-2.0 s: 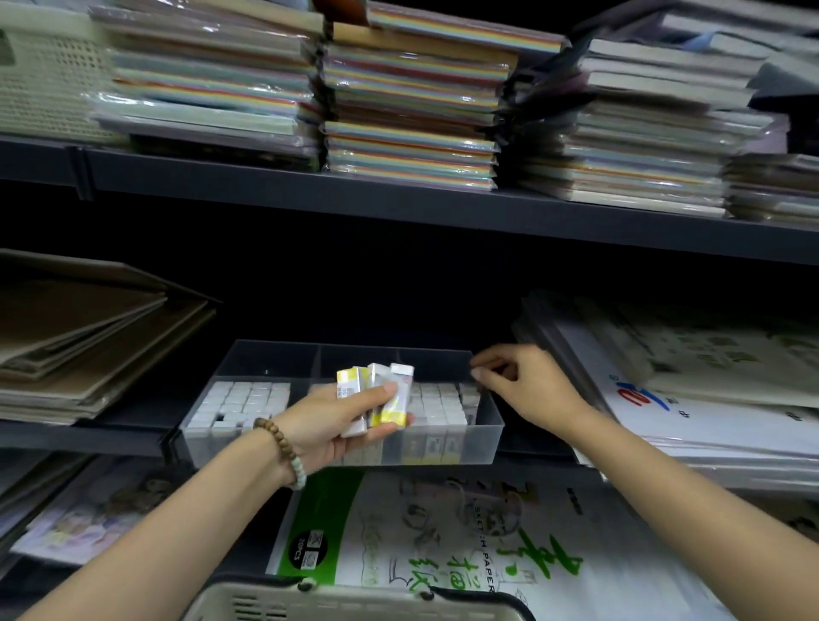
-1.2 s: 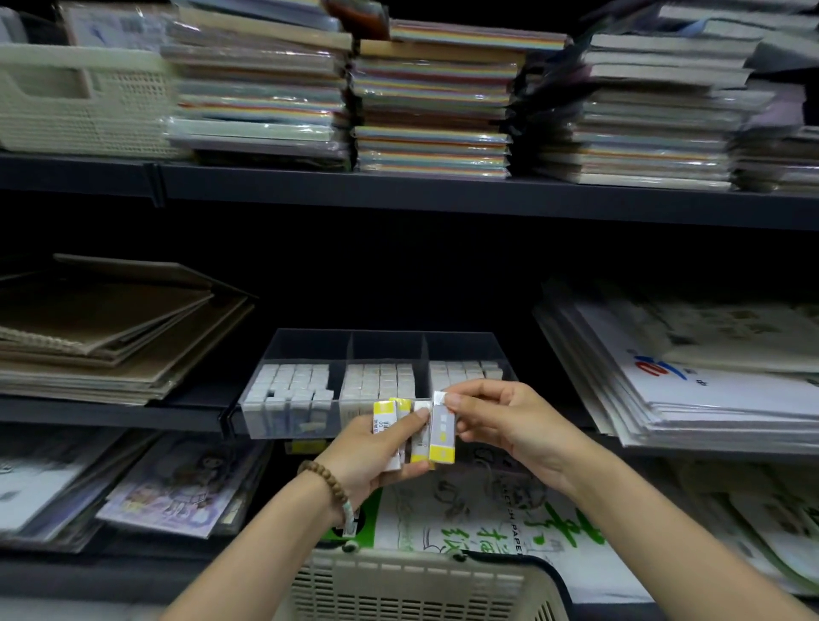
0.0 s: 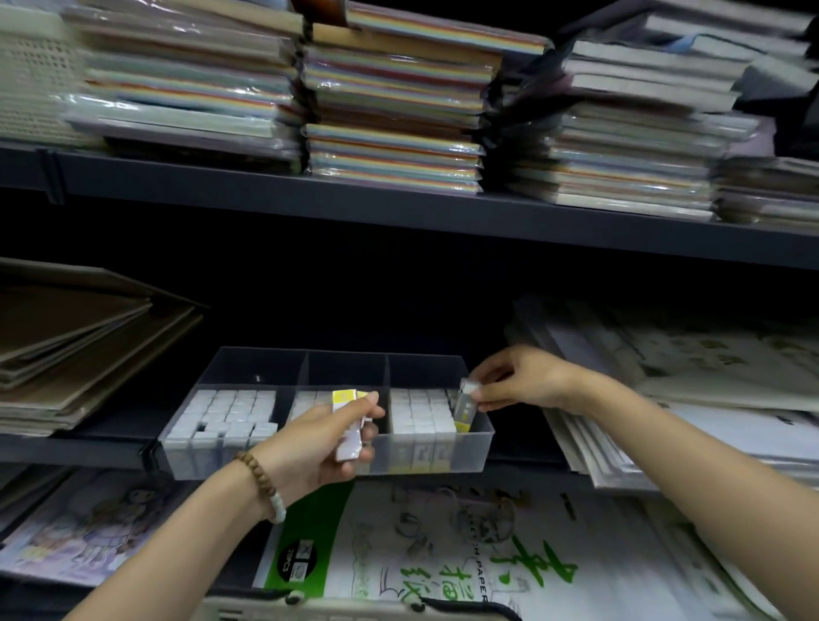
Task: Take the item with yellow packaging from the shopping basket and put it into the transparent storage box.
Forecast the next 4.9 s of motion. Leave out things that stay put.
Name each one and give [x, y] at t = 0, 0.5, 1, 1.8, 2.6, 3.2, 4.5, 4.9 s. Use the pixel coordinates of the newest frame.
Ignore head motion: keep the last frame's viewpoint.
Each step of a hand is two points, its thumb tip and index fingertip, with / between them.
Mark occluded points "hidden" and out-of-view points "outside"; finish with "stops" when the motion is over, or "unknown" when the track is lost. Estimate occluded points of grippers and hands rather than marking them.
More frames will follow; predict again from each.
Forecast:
bunch of white and yellow erasers: [349, 421] [358, 425] [369, 388] [486, 375] [464, 419] [465, 447] hidden hidden
left hand: [383, 395]/[388, 417] [374, 413]/[382, 417] [375, 385]/[385, 376] [416, 377]/[426, 370] [416, 409]/[419, 395] [403, 464]/[413, 427] outside outside
right hand: [472, 395]/[469, 385] [459, 415]/[466, 403] [411, 380]/[396, 390] [506, 362]/[493, 357] [458, 417]/[459, 401] [491, 438]/[487, 428] outside outside

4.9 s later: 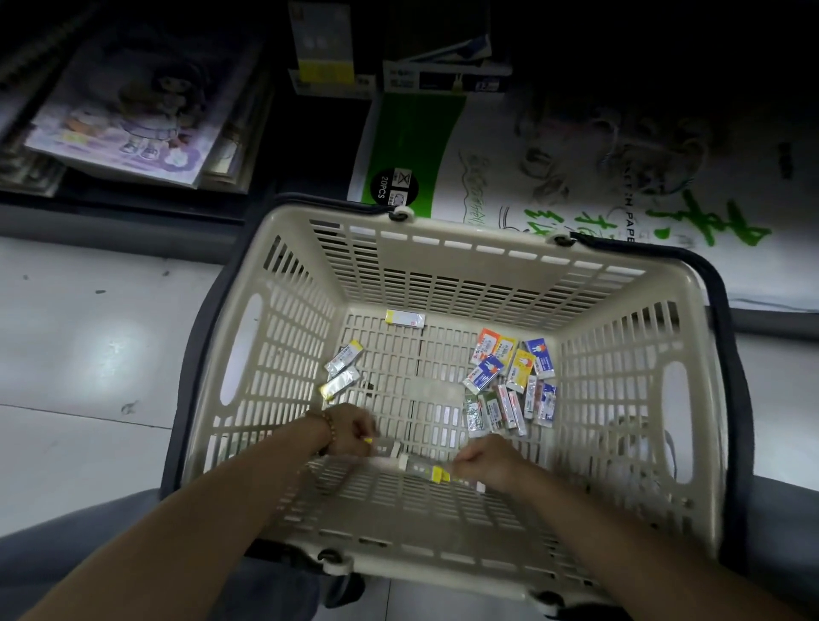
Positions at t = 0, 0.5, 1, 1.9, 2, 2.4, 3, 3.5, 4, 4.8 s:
white eraser with yellow end: [384, 447] [383, 387] [358, 383] [334, 344] [326, 325] [157, 299] [105, 329] [256, 324] [320, 322] [313, 323]
white eraser with yellow end: [457, 479] [447, 391] [370, 408] [331, 367] [316, 348] [140, 324] [210, 347] [261, 364] hidden hidden
white eraser with yellow end: [421, 467] [421, 467] [421, 467] [409, 361] [392, 336] [203, 333] [123, 360] [278, 332] hidden hidden
white eraser with yellow end: [343, 359] [343, 359] [343, 359] [343, 359] [343, 359] [343, 359] [352, 373] [383, 330] [361, 330] [365, 330]
white eraser with yellow end: [339, 383] [339, 383] [339, 383] [339, 383] [339, 383] [339, 383] [345, 390] [400, 323] hidden hidden
white eraser with yellow end: [406, 319] [406, 319] [406, 319] [406, 319] [406, 319] [406, 319] [406, 319] [406, 319] [406, 319] [421, 339]
left hand: [368, 447]/[372, 434] [382, 382]/[373, 377] [378, 399]/[375, 388] [358, 338]/[355, 348] [361, 314]/[347, 339] [200, 286]/[228, 309] [132, 301]/[159, 323] [259, 300]/[309, 313] [351, 307]/[362, 316] [349, 307]/[355, 319]
right hand: [445, 465]/[452, 468] [440, 399]/[442, 391] [385, 386]/[385, 385] [415, 367]/[411, 355] [403, 340]/[399, 334] [347, 356]/[343, 345] [342, 398]/[345, 367] [382, 334]/[378, 332] [418, 311]/[400, 311] [425, 349]/[433, 338]

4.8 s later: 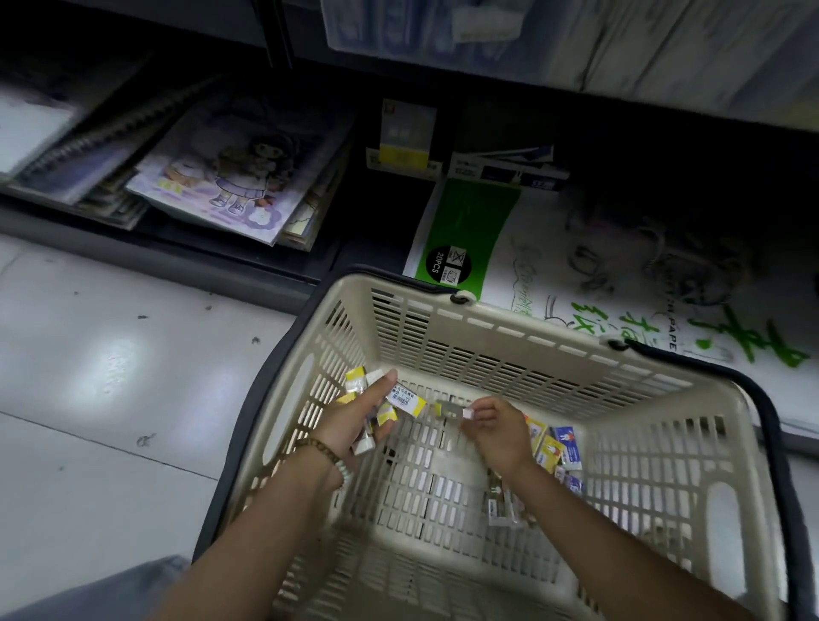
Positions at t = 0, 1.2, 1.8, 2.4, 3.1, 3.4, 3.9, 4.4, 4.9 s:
white eraser with yellow end: [406, 399] outside hidden hidden hidden hidden hidden hidden hidden
white eraser with yellow end: [452, 411] hidden outside outside outside outside outside outside outside

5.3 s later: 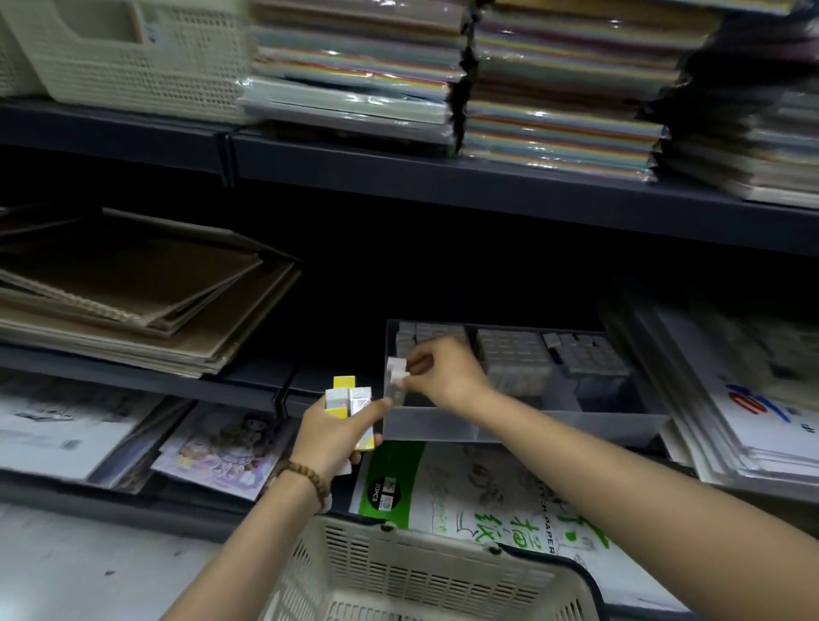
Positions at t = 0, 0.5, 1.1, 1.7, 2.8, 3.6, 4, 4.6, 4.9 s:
handful of white and yellow erasers: [348, 408] [331, 408] [339, 412] [331, 412] [337, 417] [335, 411] [342, 412] [342, 416] [329, 435]
left hand: [389, 398]/[373, 403] [356, 389]/[363, 395] [371, 386]/[386, 391] [368, 401]/[369, 402] [386, 396]/[383, 418] [362, 380]/[377, 392] [369, 388]/[380, 397] [374, 379]/[387, 384] [354, 383]/[357, 400]
right hand: [396, 376]/[405, 361] [400, 370]/[408, 369] [394, 381]/[388, 378] [415, 368]/[403, 364] [400, 384]/[397, 384] [411, 369]/[411, 354] [400, 383]/[406, 374] [382, 374]/[374, 372] [406, 373]/[395, 372]

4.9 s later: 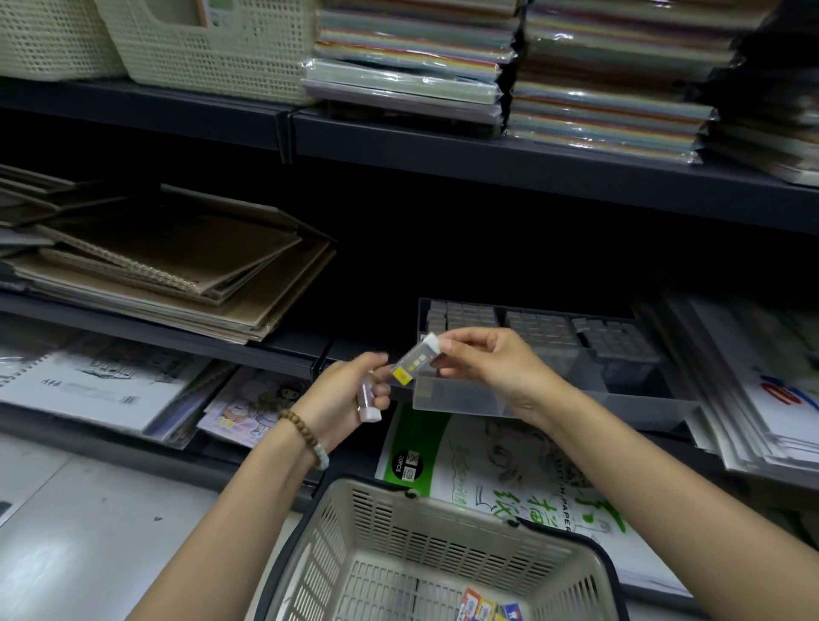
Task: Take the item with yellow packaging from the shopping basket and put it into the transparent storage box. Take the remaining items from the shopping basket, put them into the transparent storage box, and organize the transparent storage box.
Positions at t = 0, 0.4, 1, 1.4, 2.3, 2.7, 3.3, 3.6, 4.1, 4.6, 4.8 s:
handful of white and yellow erasers: [367, 397] [368, 378] [412, 355] [453, 340] [428, 370] [424, 377] stops
blue-sleeved eraser: hidden hidden hidden hidden hidden outside outside outside [426, 590] [434, 602] [432, 603]
yellow-sleeved eraser: hidden hidden hidden hidden hidden outside outside outside [469, 615] [462, 615] [459, 614]
left hand: [390, 353]/[393, 368] [374, 343]/[377, 359] [404, 354]/[406, 339] [402, 351]/[407, 335] [412, 358]/[427, 350] [397, 386]/[413, 376] [452, 618]/outside outside [422, 595]/[415, 603] [429, 607]/[425, 608] [425, 600]/[421, 606]
right hand: [439, 345]/[429, 345] [459, 339]/[445, 334] [439, 353]/[434, 338] [465, 330]/[459, 322] [418, 364]/[430, 364] [485, 371]/[470, 355] outside outside [460, 613]/[466, 617] [462, 610]/[464, 609] [460, 608]/[460, 611]

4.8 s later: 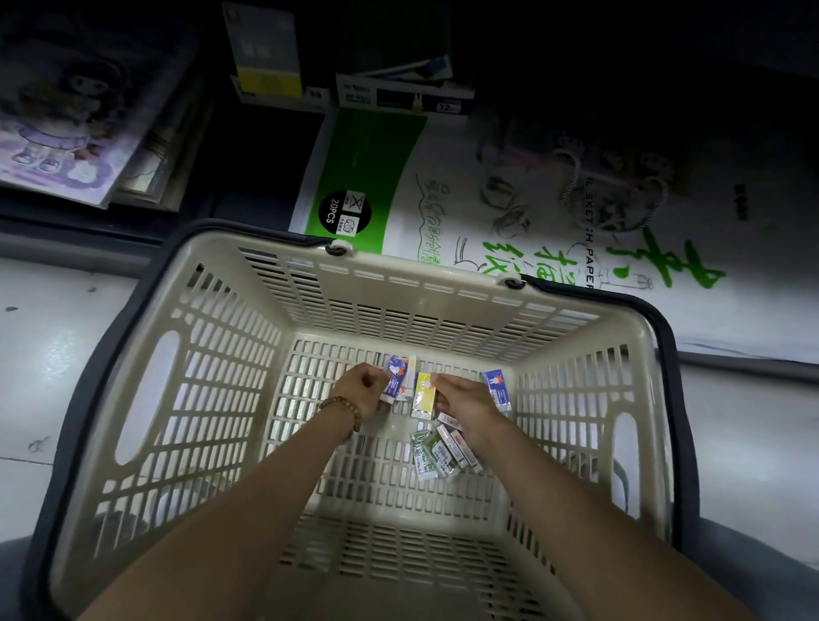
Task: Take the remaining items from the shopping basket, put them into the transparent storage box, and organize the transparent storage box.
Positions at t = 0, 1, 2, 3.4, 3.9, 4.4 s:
blue-sleeved eraser: [393, 379] [381, 378] [320, 384] [303, 389] hidden hidden
yellow-sleeved eraser: [424, 396] [392, 377] [340, 386] [317, 391] hidden hidden
yellow-sleeved eraser: hidden hidden [326, 368] [304, 358] hidden hidden
orange-sleeved eraser: hidden hidden [406, 368] [354, 373] hidden hidden
orange-sleeved eraser: hidden hidden hidden [423, 346] [263, 118] hidden
left hand: [387, 374]/[383, 377] [397, 367]/[388, 375] [358, 372]/[367, 376] [355, 351]/[364, 354] [219, 124]/[303, 135] unknown
right hand: [430, 379]/[430, 380] [400, 357]/[393, 365] [411, 368]/[412, 366] [429, 353]/[422, 345] [246, 128]/[253, 228] unknown

